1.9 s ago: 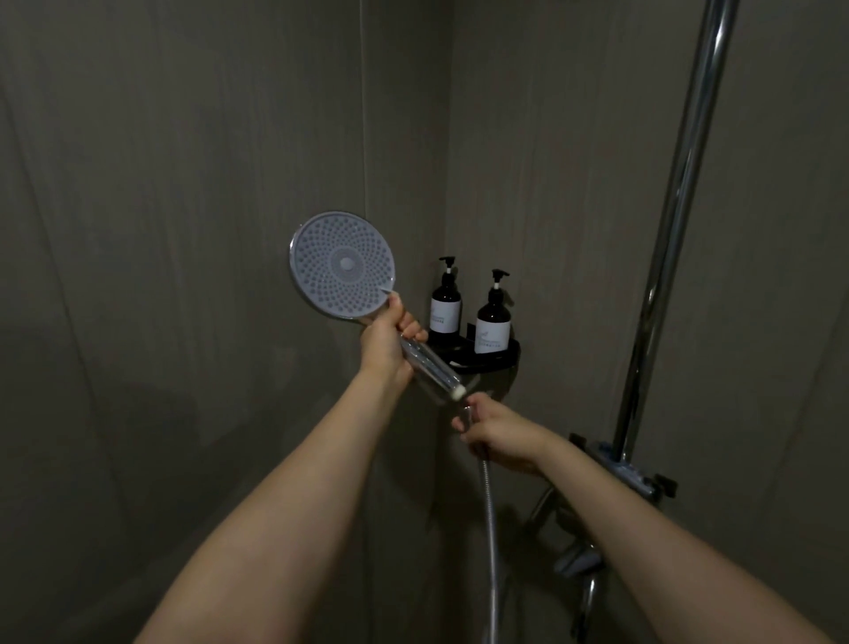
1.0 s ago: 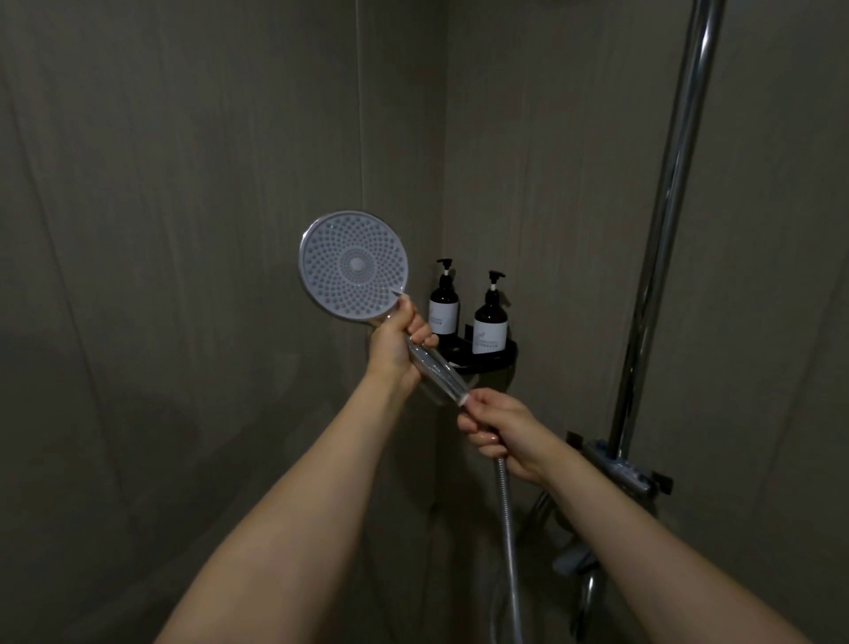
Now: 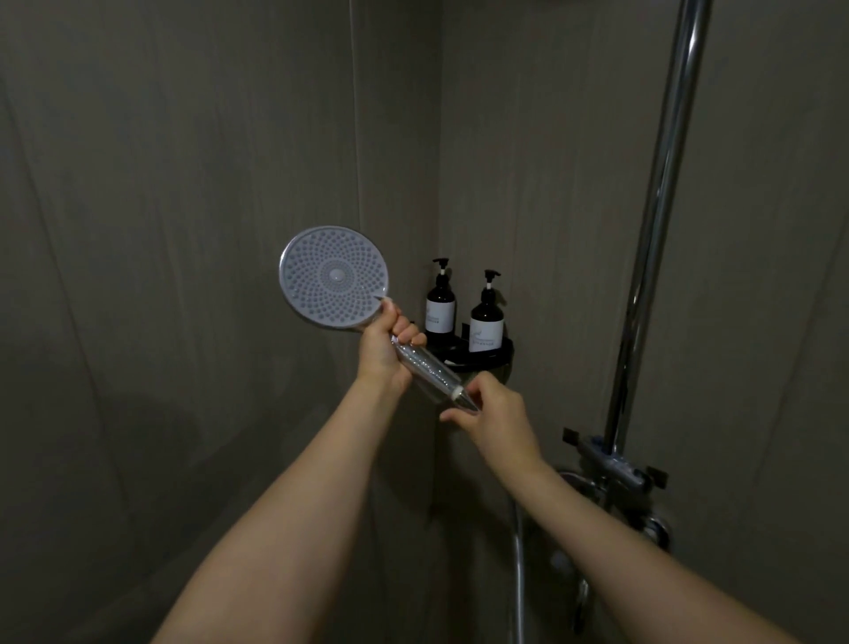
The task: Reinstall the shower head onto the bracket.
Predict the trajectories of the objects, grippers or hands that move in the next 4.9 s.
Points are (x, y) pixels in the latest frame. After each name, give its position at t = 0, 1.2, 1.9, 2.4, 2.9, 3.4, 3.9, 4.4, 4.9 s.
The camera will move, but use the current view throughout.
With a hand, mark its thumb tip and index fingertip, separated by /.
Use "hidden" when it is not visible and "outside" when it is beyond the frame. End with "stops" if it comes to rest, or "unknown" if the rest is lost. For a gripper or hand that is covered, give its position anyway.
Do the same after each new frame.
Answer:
round chrome handheld shower head: (353, 296) (359, 293) (363, 290) (369, 287) (346, 298) (343, 307) (354, 301) (369, 293) (367, 300)
flexible metal shower hose: (519, 544) (488, 540) (500, 542) (502, 546) (499, 548) (501, 544) (489, 546) (489, 541) (503, 552)
left hand: (391, 298)/(393, 316) (396, 307)/(394, 322) (402, 305)/(403, 319) (405, 302)/(409, 315) (385, 301)/(387, 318) (383, 311)/(384, 326) (391, 313)/(390, 328) (405, 309)/(404, 323) (405, 308)/(408, 323)
right hand: (438, 414)/(457, 401) (460, 390)/(445, 413) (422, 429)/(436, 422) (430, 410)/(445, 433) (443, 408)/(445, 400) (435, 421)/(448, 409) (426, 427)/(441, 411) (448, 393)/(435, 415) (458, 394)/(445, 422)

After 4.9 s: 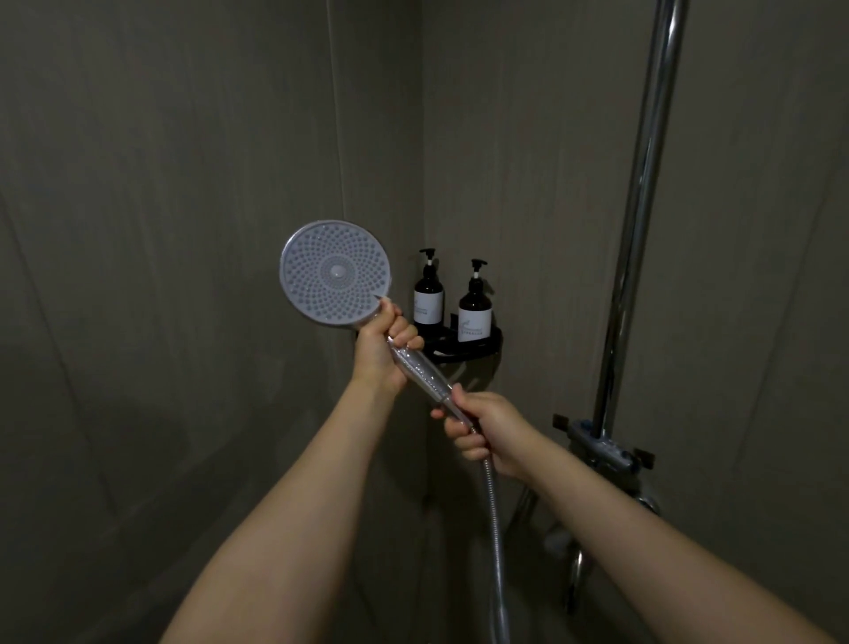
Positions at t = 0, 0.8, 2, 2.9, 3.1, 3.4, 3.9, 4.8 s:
round chrome handheld shower head: (353, 292) (375, 294) (368, 301) (418, 381) (428, 406) (422, 423) (431, 422) (431, 420)
flexible metal shower hose: (496, 538) (499, 545) (495, 562) (508, 625) (514, 630) (515, 618) (511, 618) (515, 624)
left hand: (392, 299)/(395, 315) (410, 307)/(417, 318) (403, 313)/(408, 327) (448, 419)/(463, 415) (461, 479)/(473, 461) (459, 473)/(464, 463) stops
right hand: (448, 384)/(435, 412) (439, 418)/(443, 405) (419, 433)/(445, 439) (447, 513)/(469, 524) (456, 536)/(475, 550) (504, 507)/(506, 520) (565, 473)/(565, 486) (594, 472)/(573, 483)

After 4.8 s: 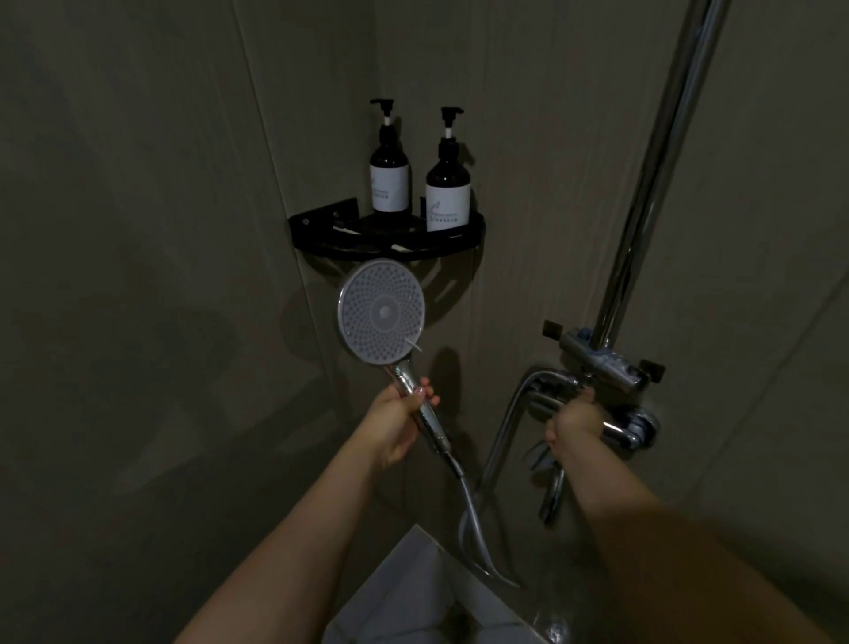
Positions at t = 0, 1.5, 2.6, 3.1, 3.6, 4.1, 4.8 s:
round chrome handheld shower head: (390, 335) (397, 356) (366, 387) (377, 383) (377, 389) (378, 395) (376, 402)
flexible metal shower hose: (486, 560) (502, 561) (452, 611) (471, 601) (470, 621) (462, 616) outside
left hand: (424, 393)/(429, 383) (429, 411)/(434, 403) (385, 435)/(382, 439) (395, 426)/(392, 433) (395, 435)/(391, 442) (390, 439)/(389, 445) (380, 446)/(384, 450)
right hand: (589, 387)/(563, 400) (558, 472)/(546, 463) (533, 460)/(534, 454) (532, 460)/(529, 457) stops

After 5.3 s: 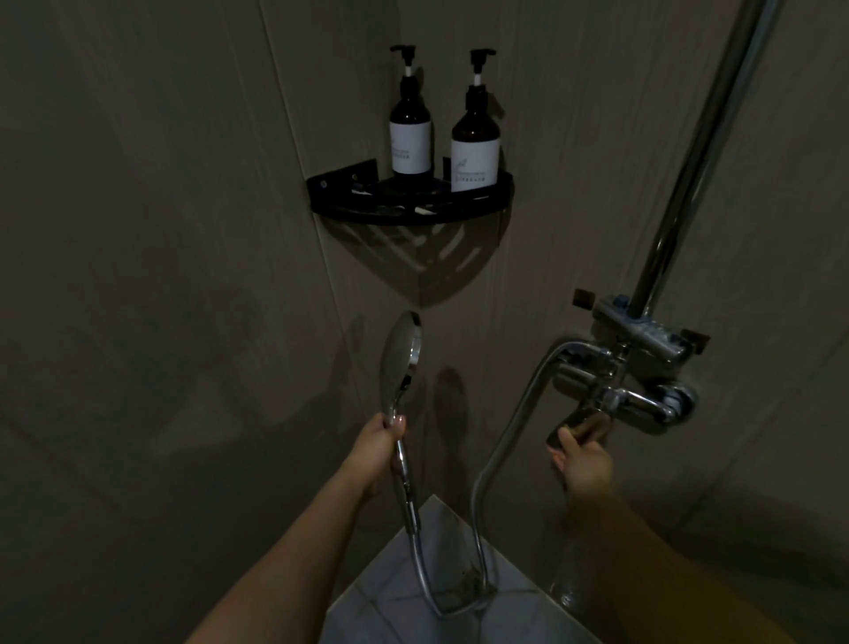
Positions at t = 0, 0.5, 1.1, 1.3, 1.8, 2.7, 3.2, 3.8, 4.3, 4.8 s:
round chrome handheld shower head: (399, 377) (392, 377) (397, 377) (397, 375) (401, 373) (396, 330) (492, 289) (688, 286) (790, 262) (770, 208)
flexible metal shower hose: (472, 605) (479, 619) (469, 608) (470, 612) (485, 613) (484, 579) (504, 559) (624, 539) (631, 531) (656, 540)
left hand: (403, 421)/(405, 426) (397, 422)/(398, 429) (398, 423)/(399, 431) (398, 421)/(399, 430) (406, 420)/(406, 427) (399, 385)/(397, 395) (487, 355)/(499, 357) (596, 323)/(591, 296) (632, 338)/(619, 306) (634, 337)/(617, 303)
right hand: (560, 432)/(559, 433) (560, 432)/(559, 433) (560, 432)/(559, 430) (563, 433)/(561, 433) (559, 431)/(559, 435) (533, 439)/(531, 466) (498, 299)/(487, 286) (668, 299)/(689, 262) (768, 273)/(802, 236) (746, 223)/(806, 179)

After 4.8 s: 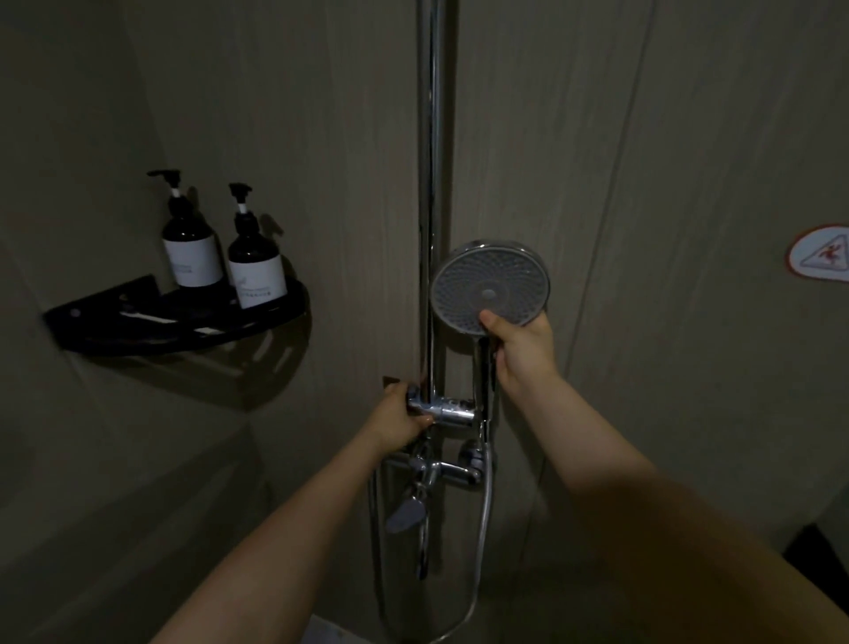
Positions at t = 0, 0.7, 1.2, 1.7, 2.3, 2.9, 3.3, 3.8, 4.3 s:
round chrome handheld shower head: (487, 307) (512, 252) (491, 270) (495, 267) (509, 270) (532, 264) (491, 264) (500, 280) (484, 296)
flexible metal shower hose: (459, 625) (476, 602) (493, 608) (486, 600) (487, 613) (461, 579) (440, 589) (467, 584) (445, 585)
left hand: (430, 416)/(415, 385) (499, 378)/(492, 368) (479, 391)/(468, 352) (477, 369)/(468, 353) (475, 394)/(475, 363) (469, 457)/(465, 454) (467, 439)/(468, 442) (464, 451)/(461, 456) (460, 438)/(464, 454)
right hand: (476, 318)/(502, 285) (497, 263)/(524, 233) (477, 283)/(499, 250) (479, 282)/(502, 252) (495, 281)/(516, 262) (515, 278)/(540, 258) (480, 277)/(502, 255) (489, 296)/(508, 270) (474, 313)/(488, 287)

